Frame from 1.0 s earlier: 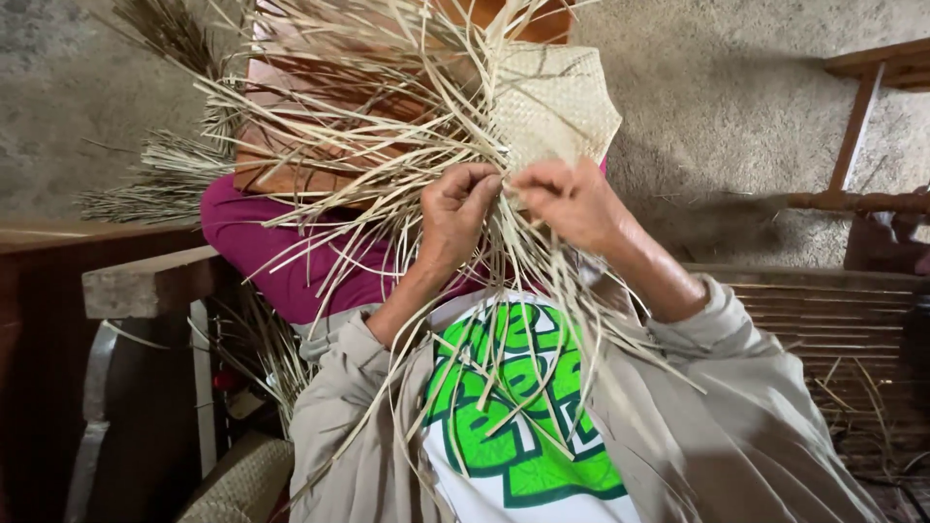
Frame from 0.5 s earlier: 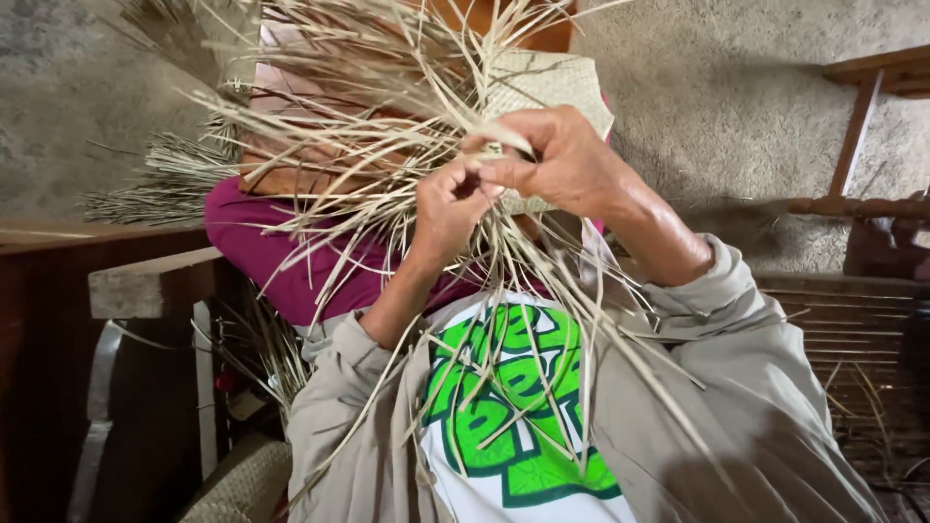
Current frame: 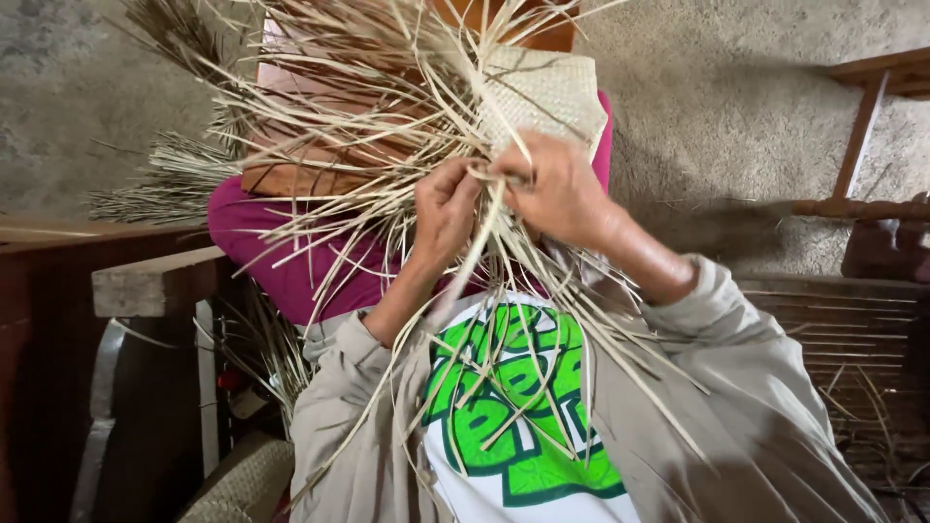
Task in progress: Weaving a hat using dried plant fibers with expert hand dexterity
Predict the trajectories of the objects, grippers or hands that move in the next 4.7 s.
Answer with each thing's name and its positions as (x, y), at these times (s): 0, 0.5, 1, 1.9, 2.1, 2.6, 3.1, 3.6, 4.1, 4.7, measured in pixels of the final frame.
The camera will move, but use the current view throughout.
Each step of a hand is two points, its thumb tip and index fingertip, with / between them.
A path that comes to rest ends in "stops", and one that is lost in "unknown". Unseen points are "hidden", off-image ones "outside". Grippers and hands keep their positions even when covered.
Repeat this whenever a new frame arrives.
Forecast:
partly woven straw hat with loose fibers: (520, 116) (531, 127) (527, 127) (514, 91) (516, 118) (511, 121) (516, 119) (515, 114) (517, 128) (515, 125)
left hand: (484, 169)/(491, 175) (504, 184)/(509, 186) (503, 187)/(505, 184) (490, 181)/(472, 203) (485, 180)/(485, 191) (499, 170)/(487, 194) (506, 161)/(485, 158) (501, 166)/(489, 163) (488, 163)/(484, 170) (461, 182)/(480, 187)
right hand: (495, 190)/(495, 182) (523, 207)/(525, 215) (529, 211)/(527, 207) (488, 138)/(497, 160) (511, 201)/(523, 184) (519, 194)/(507, 190) (501, 186)/(481, 148) (493, 177)/(503, 167) (426, 271)/(433, 263) (550, 127)/(545, 108)

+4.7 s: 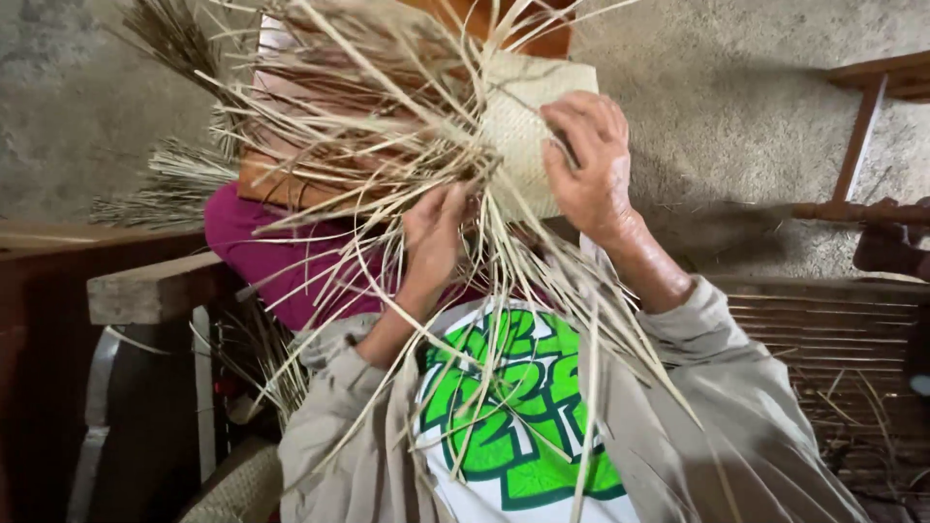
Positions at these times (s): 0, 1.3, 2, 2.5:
partly woven straw hat with loose fibers: (514, 131) (519, 134) (522, 116) (526, 107)
left hand: (459, 188)/(479, 192) (486, 197)/(488, 194) (493, 204)/(493, 195) (491, 188)/(491, 188)
right hand: (549, 134)/(545, 114) (542, 163)/(540, 140) (476, 188)/(480, 186) (485, 159)/(481, 171)

